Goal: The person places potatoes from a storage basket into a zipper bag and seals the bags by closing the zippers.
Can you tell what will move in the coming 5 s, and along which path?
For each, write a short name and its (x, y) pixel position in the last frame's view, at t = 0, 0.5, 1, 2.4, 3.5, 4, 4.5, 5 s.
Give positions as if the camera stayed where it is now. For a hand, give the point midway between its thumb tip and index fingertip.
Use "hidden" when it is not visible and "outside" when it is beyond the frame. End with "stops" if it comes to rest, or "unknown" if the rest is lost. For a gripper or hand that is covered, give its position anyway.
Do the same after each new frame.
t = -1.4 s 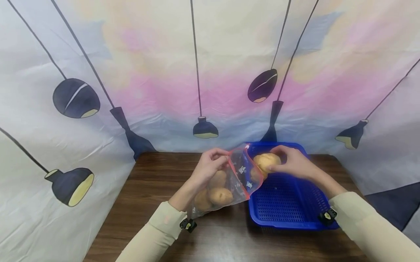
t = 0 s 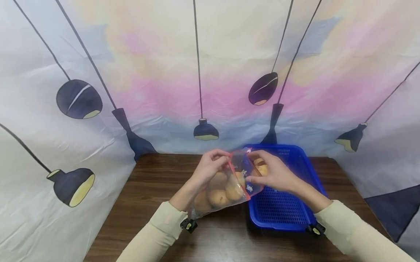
large yellow potato: (260, 173) (260, 173) (260, 173) (262, 166) (252, 165) (248, 171) (248, 182) (249, 182)
right hand: (242, 167) (257, 154) (255, 162) (260, 162) (252, 160) (246, 167) (253, 161) (263, 152)

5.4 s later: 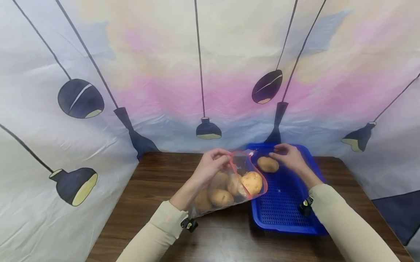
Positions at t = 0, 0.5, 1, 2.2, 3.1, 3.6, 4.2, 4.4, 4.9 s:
large yellow potato: (251, 183) (251, 183) (250, 184) (250, 184) (251, 185) (249, 183) (249, 183) (246, 177) (230, 166)
oval brownish potato: (268, 164) (268, 164) (268, 164) (262, 158) (247, 168) (232, 165) (230, 165) (226, 160) (219, 154)
left hand: (226, 158) (226, 157) (226, 158) (227, 158) (227, 157) (225, 157) (223, 155) (214, 149) (196, 143)
right hand: (268, 151) (266, 160) (264, 163) (262, 156) (244, 163) (255, 164) (256, 181) (254, 172) (239, 154)

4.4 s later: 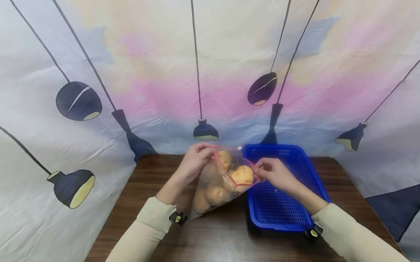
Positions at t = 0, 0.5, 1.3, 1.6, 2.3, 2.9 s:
large yellow potato: (243, 177) (227, 166) (229, 176) (230, 176) (226, 176) (222, 181)
oval brownish potato: (223, 160) (216, 154) (217, 163) stops
left hand: (211, 150) (193, 144) (198, 152) (214, 180) (204, 182) (190, 179)
right hand: (250, 172) (236, 154) (236, 159) (234, 159) (230, 139) (223, 143)

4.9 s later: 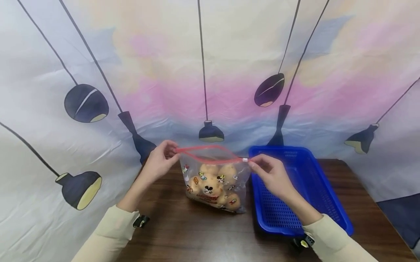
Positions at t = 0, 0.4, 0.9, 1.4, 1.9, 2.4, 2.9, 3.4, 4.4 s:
left hand: (173, 150) (217, 157) (242, 164) (239, 168) (236, 168) (230, 167) (229, 169) (212, 164) (183, 159)
right hand: (244, 164) (243, 166) (242, 168) (241, 169) (242, 170) (242, 170) (242, 171) (251, 171) (256, 170)

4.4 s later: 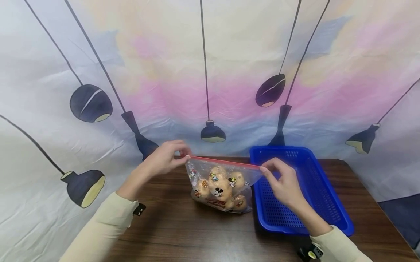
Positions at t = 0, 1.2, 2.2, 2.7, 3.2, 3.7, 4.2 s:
clear zipper bag with red seal: (222, 183) (222, 184) (222, 190) (221, 186) (208, 181) (205, 191) (204, 192)
left hand: (185, 158) (185, 171) (191, 187) (188, 181) (178, 170) (177, 179) (177, 181)
right hand: (257, 169) (248, 184) (246, 183) (244, 181) (233, 172) (223, 182) (221, 187)

